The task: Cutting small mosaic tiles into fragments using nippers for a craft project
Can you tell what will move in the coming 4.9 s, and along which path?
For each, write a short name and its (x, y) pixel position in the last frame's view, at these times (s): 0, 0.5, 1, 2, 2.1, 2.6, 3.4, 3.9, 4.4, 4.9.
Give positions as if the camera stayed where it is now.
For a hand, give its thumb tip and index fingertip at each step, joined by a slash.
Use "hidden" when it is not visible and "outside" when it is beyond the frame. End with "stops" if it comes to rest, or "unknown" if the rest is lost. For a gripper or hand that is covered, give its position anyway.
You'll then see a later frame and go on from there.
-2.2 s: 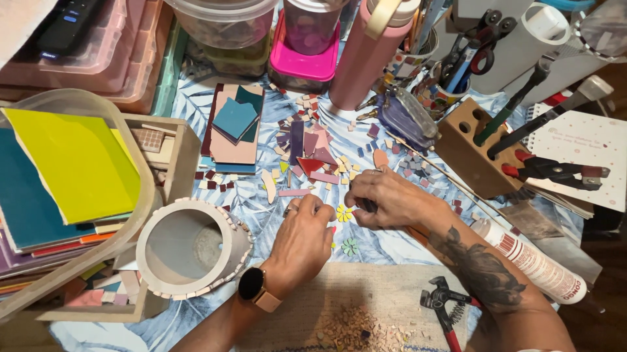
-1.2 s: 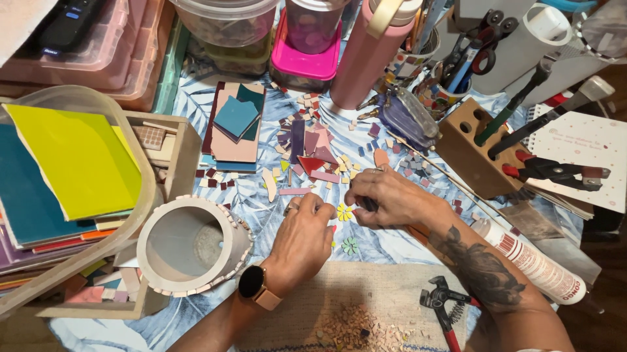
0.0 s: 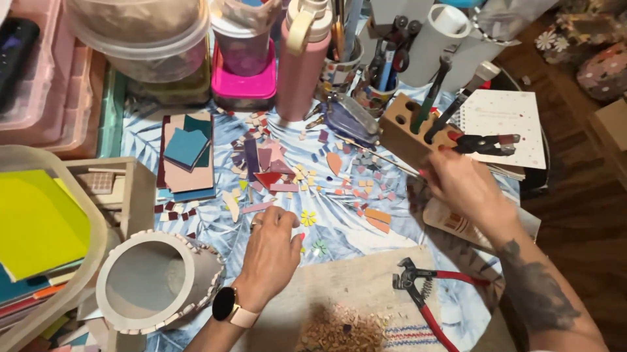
thin wooden skewer: hidden hidden hidden (410, 176) (401, 155) (391, 155) (387, 161) stops
left hand: (295, 235)/(297, 225) (301, 238)/(293, 229) (345, 268)/(336, 214) (301, 248)/(293, 239) (308, 252)/(295, 240) (308, 259)/(298, 229) stops
right hand: (428, 175)/(426, 174) (424, 191)/(421, 200) (415, 176)/(415, 189) (355, 187)/(341, 184) (347, 183)/(336, 185) (326, 199)/(317, 209) (320, 204)/(317, 217) (319, 205)/(313, 214) stops

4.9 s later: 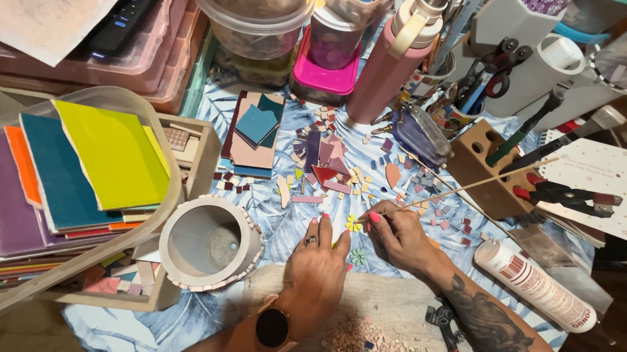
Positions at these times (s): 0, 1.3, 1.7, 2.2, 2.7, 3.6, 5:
left hand: (347, 266)/(346, 231) (347, 266)/(346, 232) (343, 260)/(338, 234) (343, 262)/(342, 228) (338, 257)/(342, 227) (340, 259)/(342, 227) (345, 245)/(344, 215)

